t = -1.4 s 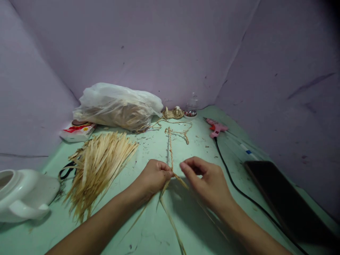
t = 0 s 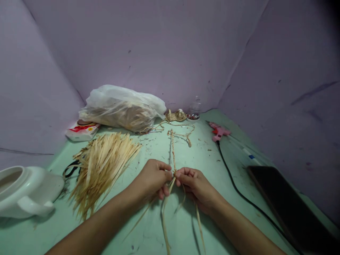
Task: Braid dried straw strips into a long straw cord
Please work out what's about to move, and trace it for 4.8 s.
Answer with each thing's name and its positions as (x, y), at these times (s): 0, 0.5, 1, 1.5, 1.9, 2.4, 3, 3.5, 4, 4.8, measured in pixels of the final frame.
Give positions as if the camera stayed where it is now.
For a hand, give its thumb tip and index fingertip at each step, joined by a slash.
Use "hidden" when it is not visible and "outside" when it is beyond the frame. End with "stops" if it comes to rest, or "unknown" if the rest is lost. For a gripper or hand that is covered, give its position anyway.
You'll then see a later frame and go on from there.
left hand: (174, 175)/(177, 180) (174, 181)/(173, 183) (177, 182)/(175, 183) (175, 184)/(174, 184) (173, 185)/(173, 185) (169, 181)/(169, 186) (176, 183)/(175, 192) (175, 183)/(172, 185) (174, 182)/(173, 184) (177, 185)/(174, 185)
right hand: (174, 175)/(178, 180) (180, 181)/(177, 184) (178, 196)/(174, 198) (176, 174)/(175, 177) (175, 179)/(179, 184) (173, 179)/(179, 183) (173, 177)/(177, 182) (175, 180)/(177, 184) (179, 184)/(179, 191) (172, 178)/(174, 180)

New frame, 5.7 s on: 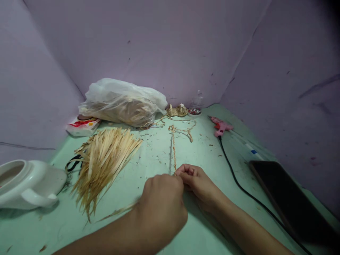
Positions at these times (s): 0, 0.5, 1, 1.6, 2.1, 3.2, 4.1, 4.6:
dried straw strip: hidden (162, 189) (150, 179) (146, 193) (134, 183) (158, 205) hidden hidden
dried straw strip: hidden hidden hidden (147, 206) (144, 185) hidden hidden hidden
left hand: (178, 196)/(179, 196) (157, 178)/(156, 183) (162, 171)/(158, 172) (166, 174)/(161, 172) (155, 168)/(156, 167) (171, 181)/(171, 181) (169, 169)/(171, 165) (174, 178)/(173, 181)

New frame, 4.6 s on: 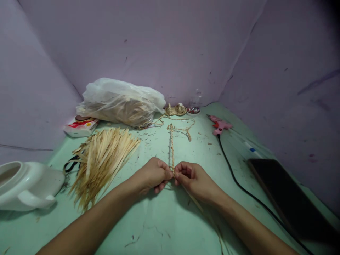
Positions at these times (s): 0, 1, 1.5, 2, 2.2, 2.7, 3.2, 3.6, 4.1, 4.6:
dried straw strip: hidden hidden hidden hidden hidden (163, 170) (167, 209) (192, 216) hidden hidden
left hand: (172, 177)/(171, 180) (174, 179)/(173, 182) (176, 180)/(174, 181) (172, 181)/(172, 183) (170, 181)/(169, 186) (157, 172)/(156, 174) (169, 186)/(169, 192) (171, 181)/(167, 181) (174, 179)/(173, 182) (174, 182)/(174, 190)
right hand: (173, 175)/(175, 178) (179, 189)/(175, 195) (186, 176)/(185, 183) (174, 176)/(178, 180) (174, 178)/(177, 179) (173, 178)/(176, 179) (175, 178)/(176, 180) (173, 176)/(175, 178) (173, 176)/(176, 177) (173, 173)/(176, 177)

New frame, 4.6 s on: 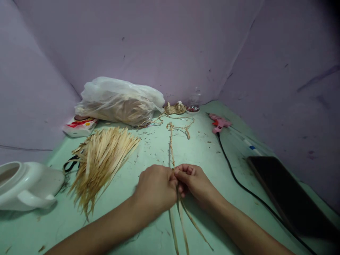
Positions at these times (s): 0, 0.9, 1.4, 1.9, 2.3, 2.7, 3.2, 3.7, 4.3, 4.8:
left hand: (173, 181)/(173, 188) (173, 182)/(177, 182) (161, 182)/(164, 187) (176, 182)/(180, 182) (174, 176)/(171, 178) (173, 178)/(169, 180) (176, 179)/(174, 179) (176, 180)/(175, 182) (175, 181)/(172, 183) (168, 181)/(167, 188)
right hand: (172, 172)/(175, 175) (171, 173)/(175, 176) (172, 173)/(176, 177) (170, 172)/(174, 177) (176, 174)/(175, 177) (178, 176)/(177, 180) (180, 196)/(173, 193) (185, 171)/(182, 174) (176, 178)/(179, 179) (173, 179)/(176, 180)

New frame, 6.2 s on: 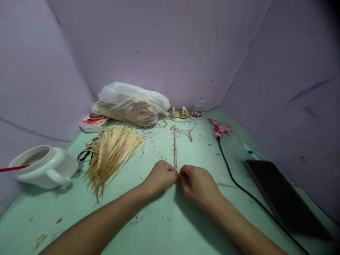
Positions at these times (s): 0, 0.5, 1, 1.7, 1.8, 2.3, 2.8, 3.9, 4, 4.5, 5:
left hand: (173, 178)/(172, 181) (176, 179)/(175, 181) (179, 176)/(176, 179) (172, 175)/(171, 182) (171, 176)/(170, 181) (173, 200)/(178, 192) (177, 173)/(179, 174) (174, 182)/(177, 182) (174, 182)/(176, 183) (172, 177)/(174, 181) (171, 175)/(176, 179)
right hand: (183, 177)/(181, 180) (178, 185)/(175, 189) (187, 162)/(186, 166) (177, 175)/(178, 177) (176, 174)/(179, 178) (175, 175)/(176, 178) (174, 174)/(178, 180) (180, 188)/(175, 186) (180, 192)/(173, 188) (189, 145)/(190, 145) (173, 126)/(175, 126)

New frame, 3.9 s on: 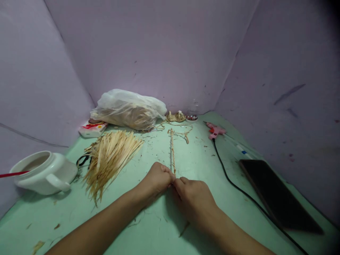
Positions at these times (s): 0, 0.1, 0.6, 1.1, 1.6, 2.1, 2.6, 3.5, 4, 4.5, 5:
braided straw cord: (174, 161) (173, 162) (172, 159) (174, 158) (172, 157) (168, 150) (162, 151) (164, 149) (160, 148) (160, 149) (159, 151)
left hand: (172, 183)/(174, 183) (172, 183)/(173, 183) (170, 179)/(172, 183) (169, 177)/(174, 181) (169, 176)/(173, 180) (163, 164)/(163, 171) (152, 156)/(161, 152) (157, 157)/(162, 159) (155, 149)/(157, 154) (154, 153)/(157, 158) (154, 151)/(157, 155)
right hand: (178, 189)/(173, 188) (178, 193)/(171, 189) (185, 147)/(186, 147) (171, 130)/(173, 129) (174, 124)/(175, 125) (167, 141)/(173, 148) (175, 152)/(168, 155) (169, 143)/(168, 142) (164, 144)/(167, 143) (160, 142)/(158, 140) (161, 146)/(162, 150)

